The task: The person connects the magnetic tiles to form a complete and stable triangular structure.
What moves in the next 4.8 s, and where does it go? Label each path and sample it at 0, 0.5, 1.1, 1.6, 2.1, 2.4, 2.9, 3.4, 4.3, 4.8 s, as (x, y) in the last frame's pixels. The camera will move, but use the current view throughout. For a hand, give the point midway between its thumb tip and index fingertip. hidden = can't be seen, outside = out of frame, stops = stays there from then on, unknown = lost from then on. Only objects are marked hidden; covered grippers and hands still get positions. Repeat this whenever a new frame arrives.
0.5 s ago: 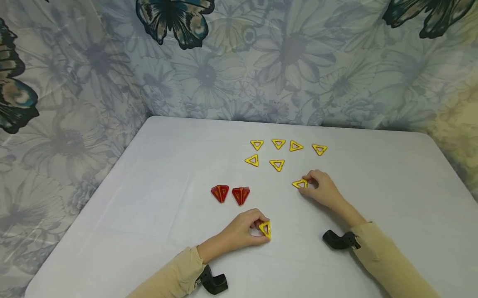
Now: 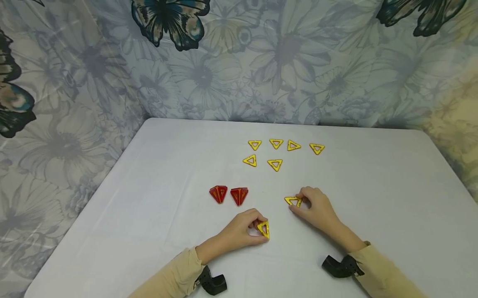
yellow and red triangular magnetic tile: (294, 201) (278, 222) (277, 224) (276, 225) stops
right hand: (301, 206) (285, 228) (283, 230) stops

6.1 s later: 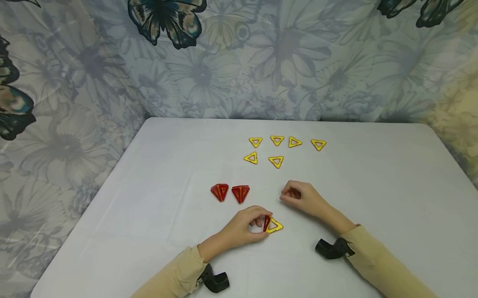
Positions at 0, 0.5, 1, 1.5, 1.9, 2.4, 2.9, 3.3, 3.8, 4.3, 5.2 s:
yellow and red triangular magnetic tile: (276, 161) (276, 161) (276, 161) (277, 164) (278, 165) (281, 169) (281, 188) (279, 199) (281, 208) (282, 211) (280, 213)
right hand: (288, 198) (291, 170) (287, 162) (284, 166) (285, 167) (286, 170) (286, 190) (286, 200) (287, 208) (289, 211) (286, 213)

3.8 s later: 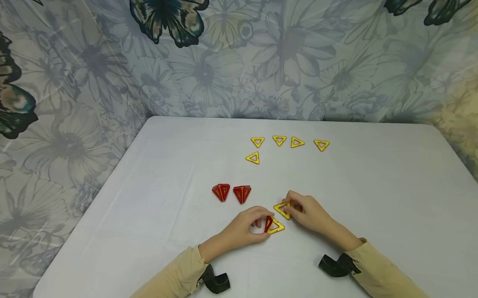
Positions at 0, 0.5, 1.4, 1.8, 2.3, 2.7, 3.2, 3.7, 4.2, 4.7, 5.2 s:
yellow and red triangular magnetic tile: (283, 209) (283, 213) (281, 215) (280, 214) (277, 218) (275, 218) (274, 219) (276, 215) (275, 215) (270, 216) hidden
right hand: (289, 209) (291, 212) (288, 214) (285, 215) (284, 218) (283, 221) (281, 221) (279, 221) (280, 219) (285, 215) (280, 226)

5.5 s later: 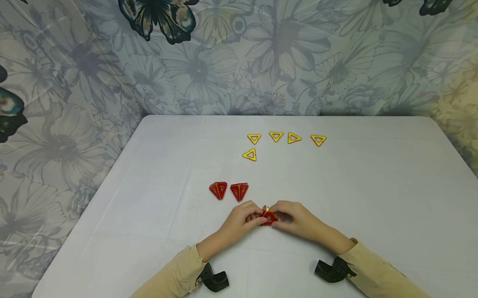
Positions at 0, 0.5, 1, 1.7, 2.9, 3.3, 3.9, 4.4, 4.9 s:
yellow and red triangular magnetic tile: (250, 155) (250, 155) (250, 155) (250, 155) (249, 156) (256, 158) (267, 168) (276, 182) (281, 202)
right hand: (277, 222) (277, 222) (277, 220) (278, 188) (258, 156) (262, 159) (272, 170) (281, 184) (287, 205)

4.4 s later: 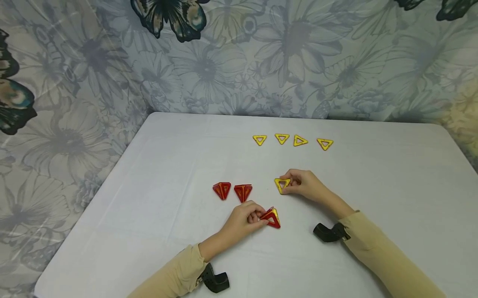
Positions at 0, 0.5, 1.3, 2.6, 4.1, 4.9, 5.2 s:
yellow and red triangular magnetic tile: (282, 185) (287, 205) (286, 215) (278, 218) (275, 223) (276, 220) (275, 218)
right hand: (287, 187) (292, 208) (292, 219) (284, 221) (284, 225) (283, 220) (282, 218)

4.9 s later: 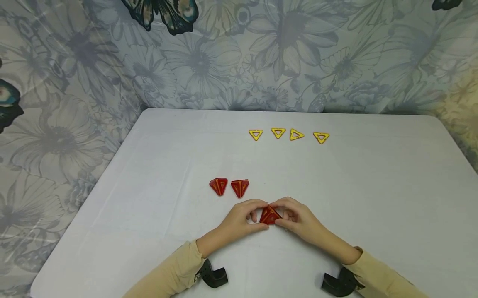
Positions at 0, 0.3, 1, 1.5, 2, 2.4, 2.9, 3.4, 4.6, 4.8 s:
yellow and red triangular magnetic tile: (269, 216) (268, 214) (265, 209) (265, 208) (265, 197) (262, 181) stops
yellow and red triangular magnetic tile: (273, 215) (272, 214) (269, 208) (269, 208) (268, 197) (264, 181) stops
left hand: (276, 218) (275, 217) (271, 212) (270, 212) (268, 205) (270, 212) (270, 215) stops
right hand: (280, 215) (279, 213) (276, 206) (275, 204) (275, 193) (272, 177) (269, 174) (271, 162) (265, 135) (263, 135)

